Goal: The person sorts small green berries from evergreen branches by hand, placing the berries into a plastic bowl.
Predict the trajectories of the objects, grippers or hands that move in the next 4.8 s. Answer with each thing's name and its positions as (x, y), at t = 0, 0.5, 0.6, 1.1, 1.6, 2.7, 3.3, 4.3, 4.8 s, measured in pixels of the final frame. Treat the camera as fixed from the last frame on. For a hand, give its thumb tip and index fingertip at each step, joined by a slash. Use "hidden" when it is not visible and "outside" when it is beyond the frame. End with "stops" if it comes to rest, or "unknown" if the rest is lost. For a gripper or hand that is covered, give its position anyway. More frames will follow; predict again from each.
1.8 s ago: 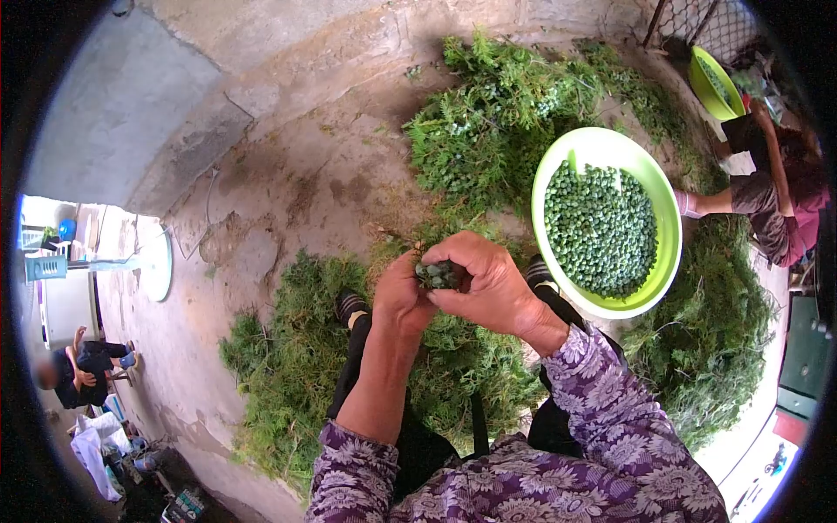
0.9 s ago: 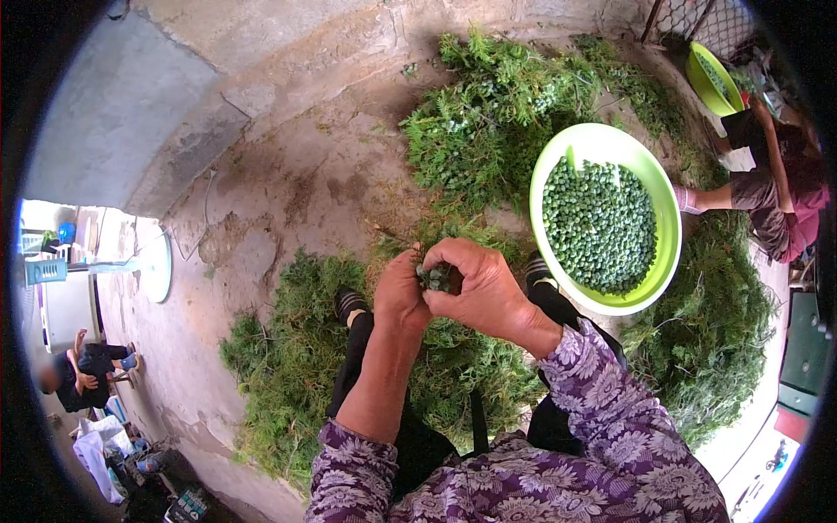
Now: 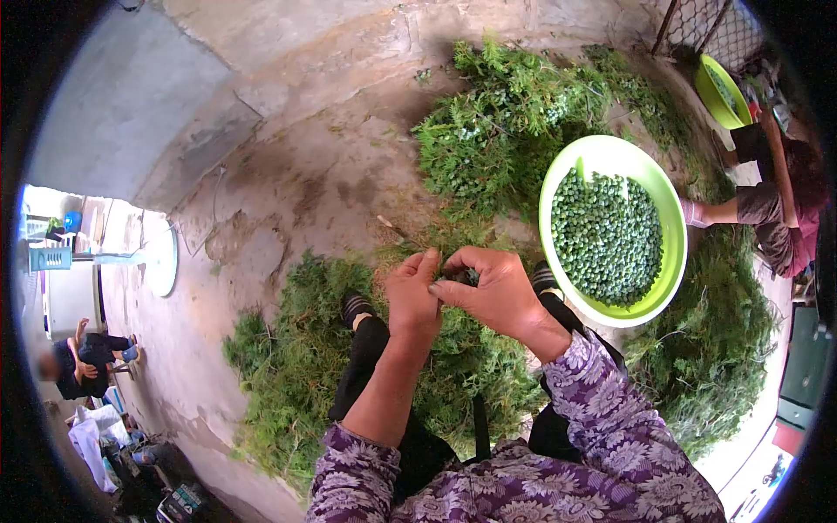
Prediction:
evergreen branch with berries: (426, 265) (425, 263) (415, 265) (404, 278) (405, 297) (428, 234) (435, 262) (398, 249) (382, 255)
left hand: (429, 249)/(437, 254) (411, 248)/(418, 249) (392, 240)/(401, 245) (380, 274)/(375, 293) (397, 289)/(406, 278) (466, 280)/(462, 256) (470, 284)/(472, 279) (393, 240)/(404, 258) (358, 236)/(368, 249)
right hand: (443, 286)/(450, 272) (454, 300)/(454, 296) (475, 273)/(471, 271) (599, 198)/(612, 175) (438, 284)/(428, 272) (482, 239)/(470, 239) (456, 257)/(452, 254) (459, 264)/(455, 254) (503, 240)/(488, 219)

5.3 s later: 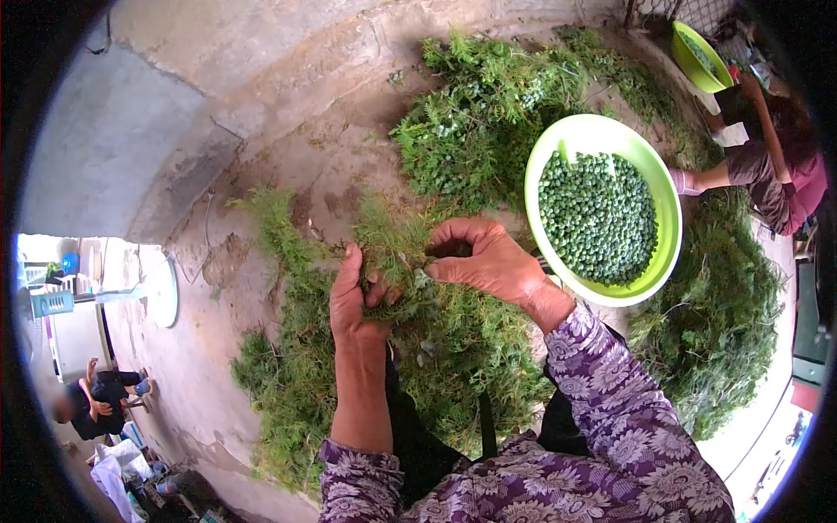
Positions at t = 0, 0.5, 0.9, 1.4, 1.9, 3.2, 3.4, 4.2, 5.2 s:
evergreen branch with berries: (371, 261) (358, 265) (368, 261) (378, 264) (391, 265) (396, 265) (413, 258) (371, 264) (321, 267)
left hand: (350, 245)/(364, 255) (328, 248)/(343, 255) (353, 249)/(374, 248) (375, 246)/(398, 244) (388, 254)/(395, 248) (390, 252)/(392, 254) (425, 258)/(419, 256) (375, 254)/(377, 261) (312, 250)/(317, 259)
right hand: (430, 274)/(426, 251) (475, 253)/(459, 247) (465, 232)/(440, 238) (435, 284)/(421, 255) (448, 289)/(434, 264) (455, 256)/(454, 250) (441, 265)/(441, 264) (464, 244)/(448, 225) (471, 276)/(461, 275)

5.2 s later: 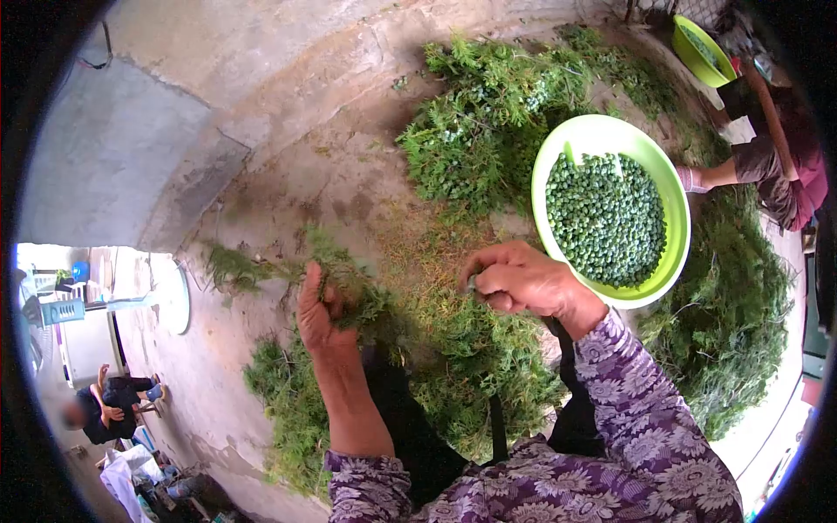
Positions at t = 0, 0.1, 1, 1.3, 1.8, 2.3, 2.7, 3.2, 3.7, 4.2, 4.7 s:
evergreen branch with berries: (330, 277) (342, 288) (349, 286) (368, 276) (361, 275) (367, 279) (371, 279) (368, 283) (371, 286) (361, 285) (368, 286)
left hand: (320, 261)/(325, 270) (319, 263)/(325, 271) (344, 266)/(356, 281) (355, 256)/(370, 266) (340, 256)/(354, 268) (343, 258)/(365, 271) (350, 255)/(369, 279) (348, 260)/(365, 270) (353, 260)/(372, 270) (345, 262)/(357, 273) (356, 267)/(371, 272)
right hand: (477, 284)/(468, 283) (482, 273)/(465, 281) (530, 236)/(526, 198) (443, 314)/(423, 276) (476, 288)/(471, 276) (449, 287)/(443, 251) (437, 298)/(432, 271) (462, 296)/(451, 288) (501, 262)/(494, 257) (467, 262)/(458, 252) (443, 290)/(438, 275)

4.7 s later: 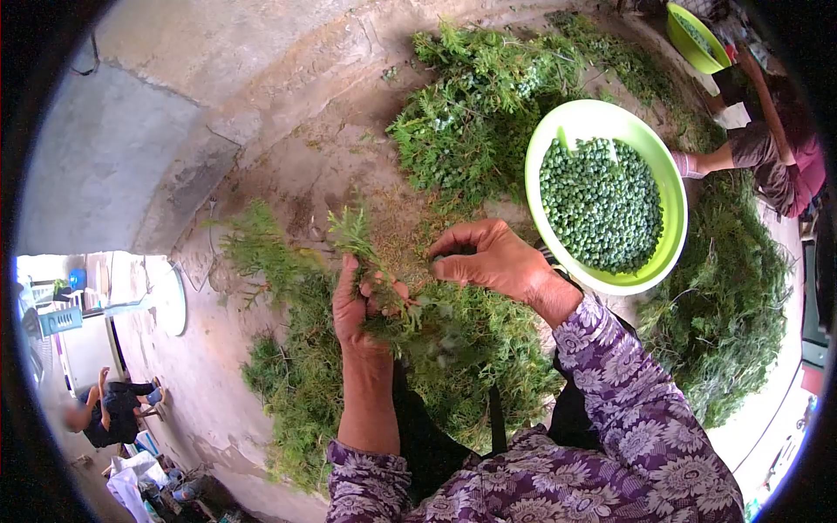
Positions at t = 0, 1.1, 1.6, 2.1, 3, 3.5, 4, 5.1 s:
evergreen branch with berries: (358, 277) (357, 288) (310, 283) (298, 283) (312, 285) (308, 312) (308, 320) outside
left hand: (345, 258)/(361, 262) (337, 268)/(357, 264) (299, 263)/(312, 268) (281, 268)/(293, 275) (300, 278)/(315, 281) (294, 313)/(315, 309) (293, 312)/(309, 312) outside
right hand: (435, 278)/(430, 264) (439, 285)/(431, 278) (533, 202)/(524, 191) (548, 220)/(556, 210) (517, 273)/(518, 270) (448, 218)/(452, 217) (439, 232)/(441, 231) (680, 415)/(684, 392)

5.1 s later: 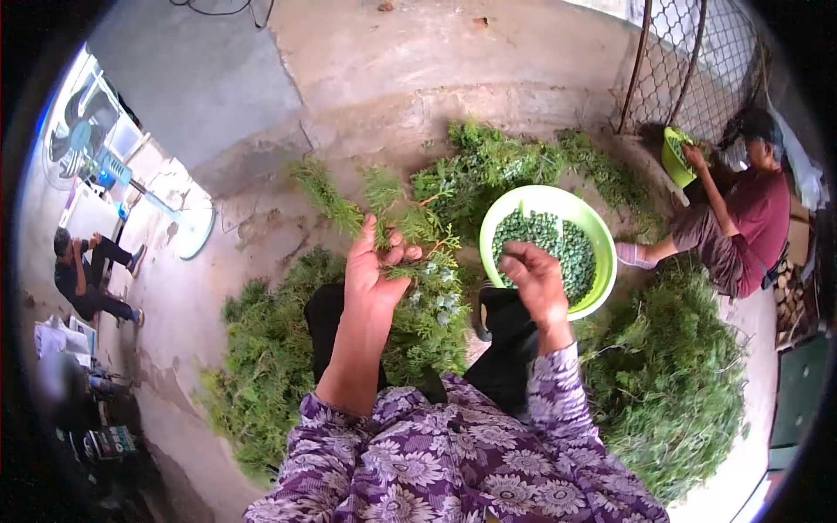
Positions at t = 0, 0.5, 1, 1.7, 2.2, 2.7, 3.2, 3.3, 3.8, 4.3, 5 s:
evergreen branch with berries: (395, 238) (417, 224) (395, 213) (426, 199) (406, 208) (444, 263) (434, 272) (428, 266) (407, 225) (399, 227) (386, 221)
left hand: (369, 214)/(381, 225) (399, 207)/(413, 218) (359, 186)/(378, 201) (395, 157)/(412, 176) (373, 167)/(394, 186) (475, 269)/(471, 250) (437, 238)/(438, 236) (425, 229)/(429, 225) (410, 198)/(410, 207) (403, 198)/(401, 212) (382, 193)/(380, 203)
right hand: (505, 263)/(506, 248) (464, 304)/(464, 274) (478, 314)/(475, 302) (484, 283)/(489, 285) (492, 295)/(489, 290) (469, 287)/(493, 271) (526, 266)/(518, 263) (518, 278)/(510, 273) (454, 312)/(472, 283) (458, 314)/(471, 302) (520, 266)/(528, 260)

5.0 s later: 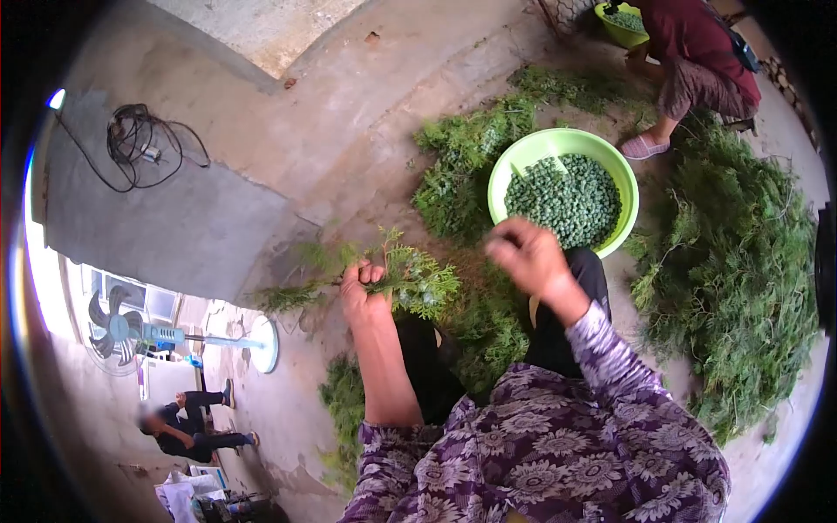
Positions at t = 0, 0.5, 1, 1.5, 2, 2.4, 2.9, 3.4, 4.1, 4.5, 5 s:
evergreen branch with berries: (369, 275) (377, 276) (374, 281) (371, 291) (367, 297) (372, 303) (387, 300) (383, 304) (393, 307) (395, 301) (396, 276)
left hand: (353, 255)/(355, 263) (367, 256)/(371, 263) (354, 258)/(361, 264) (335, 272)/(352, 286) (378, 291)/(398, 306) (402, 299)/(421, 312) (420, 287)/(444, 301) (410, 296)/(442, 314) (427, 265)/(424, 267) (421, 259)/(418, 264) (400, 255)/(395, 258)
right hand: (494, 248)/(500, 237) (448, 299)/(460, 287) (458, 306)/(459, 302) (508, 238)/(512, 215) (459, 295)/(467, 264) (448, 308)/(450, 272) (468, 284)/(468, 267) (465, 291)/(456, 277) (465, 286)/(459, 277) (475, 250)/(468, 250) (535, 180)/(545, 161)

